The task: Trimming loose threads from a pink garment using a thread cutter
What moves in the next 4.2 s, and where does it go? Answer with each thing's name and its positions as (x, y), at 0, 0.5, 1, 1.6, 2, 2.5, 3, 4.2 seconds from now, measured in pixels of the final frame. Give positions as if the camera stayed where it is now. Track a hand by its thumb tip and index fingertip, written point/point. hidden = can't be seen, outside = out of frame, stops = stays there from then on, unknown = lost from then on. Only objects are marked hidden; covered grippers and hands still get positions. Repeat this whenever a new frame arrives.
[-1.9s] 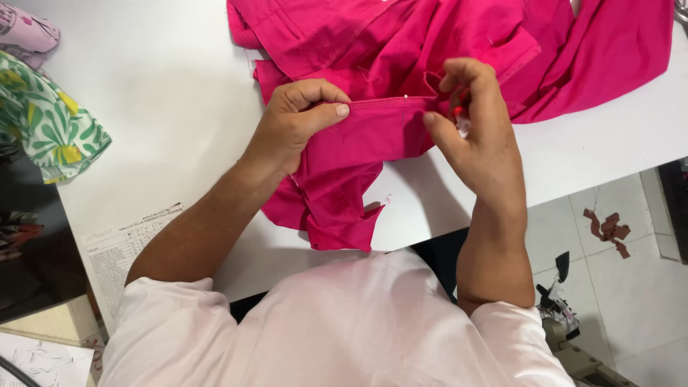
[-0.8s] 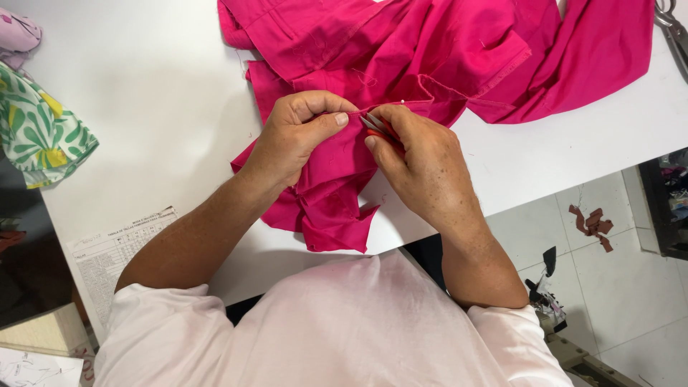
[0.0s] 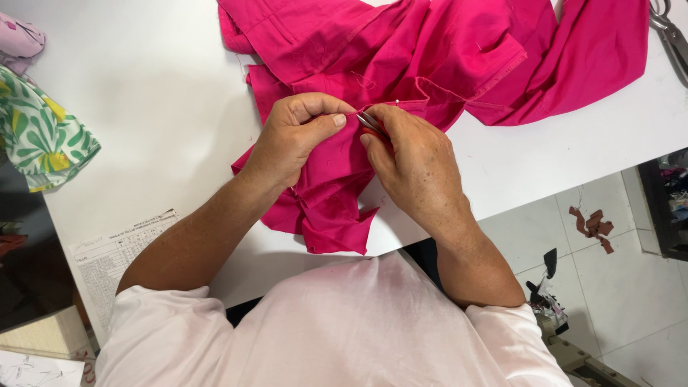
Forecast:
red-handled thread cutter: (373, 128) (370, 126) (368, 125) (371, 122) (371, 124) (367, 124) (398, 112) (357, 123)
left hand: (348, 119)/(355, 106) (347, 118)/(354, 105) (347, 117)/(354, 105) (347, 116)/(355, 105) (349, 113)/(355, 105) (346, 112)/(353, 111) (331, 114)/(344, 108) (336, 112)/(344, 100)
right hand: (368, 135)/(367, 114) (364, 132)/(365, 115) (361, 130)/(361, 113) (361, 133)/(367, 105) (360, 129)/(372, 100) (361, 129)/(377, 97) (377, 117)/(388, 81) (348, 131)/(348, 111)

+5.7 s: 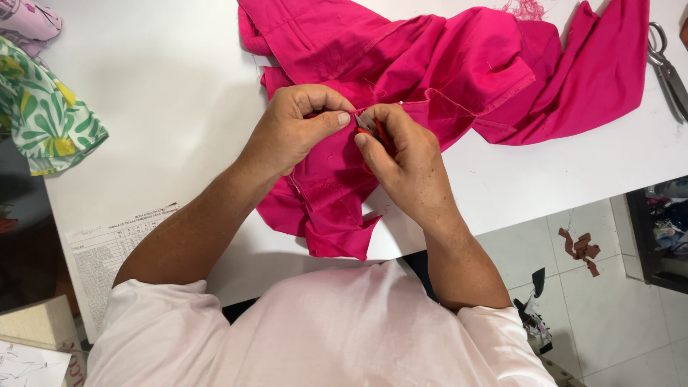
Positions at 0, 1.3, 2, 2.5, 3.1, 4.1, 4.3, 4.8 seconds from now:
red-handled thread cutter: (372, 131) (374, 132) (373, 133) (373, 132) (372, 134) (387, 128) (380, 133) (375, 133)
right hand: (361, 134)/(361, 121) (362, 137)/(362, 124) (362, 138)/(362, 127) (360, 138)/(362, 128) (360, 138)/(363, 127) (374, 133)/(376, 123) (367, 141)/(369, 127) (368, 142)/(368, 127)

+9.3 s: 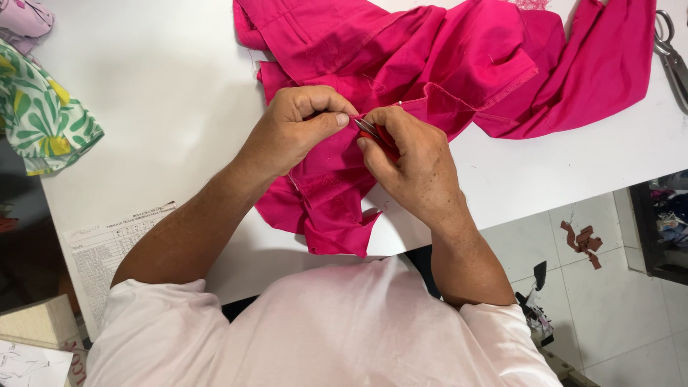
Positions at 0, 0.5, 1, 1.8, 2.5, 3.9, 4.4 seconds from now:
red-handled thread cutter: (373, 133) (374, 134) (377, 133) (400, 127) (375, 130) (378, 135) (372, 132)
right hand: (363, 137)/(365, 128) (365, 137)/(367, 128) (366, 137)/(368, 128) (381, 126)/(386, 112) (375, 117)/(363, 117) (366, 144)/(368, 134) (360, 142)/(362, 127)

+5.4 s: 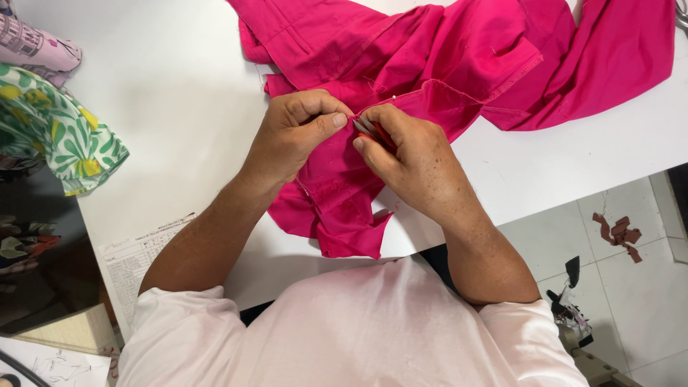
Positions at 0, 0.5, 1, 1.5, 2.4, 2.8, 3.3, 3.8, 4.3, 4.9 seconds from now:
red-handled thread cutter: (372, 131) (371, 132) (372, 130) (369, 133) (386, 123) (384, 130) (397, 117) (418, 126) (413, 102) (369, 124)
left hand: (355, 118)/(357, 120) (355, 119)/(359, 121) (354, 119)/(358, 119) (353, 118)/(357, 120) (349, 119)/(353, 120) (352, 119)/(356, 120) (341, 112)/(349, 111) (331, 107)/(340, 113) (324, 111)/(336, 116) (333, 112)/(347, 109)
right hand: (360, 141)/(361, 127) (358, 140)/(361, 127) (361, 139)/(361, 129) (360, 138)/(363, 125) (369, 128)/(377, 102) (366, 122)/(362, 102) (377, 113)/(373, 117) (402, 128)/(407, 112) (402, 109)/(405, 95) (356, 133)/(357, 126)

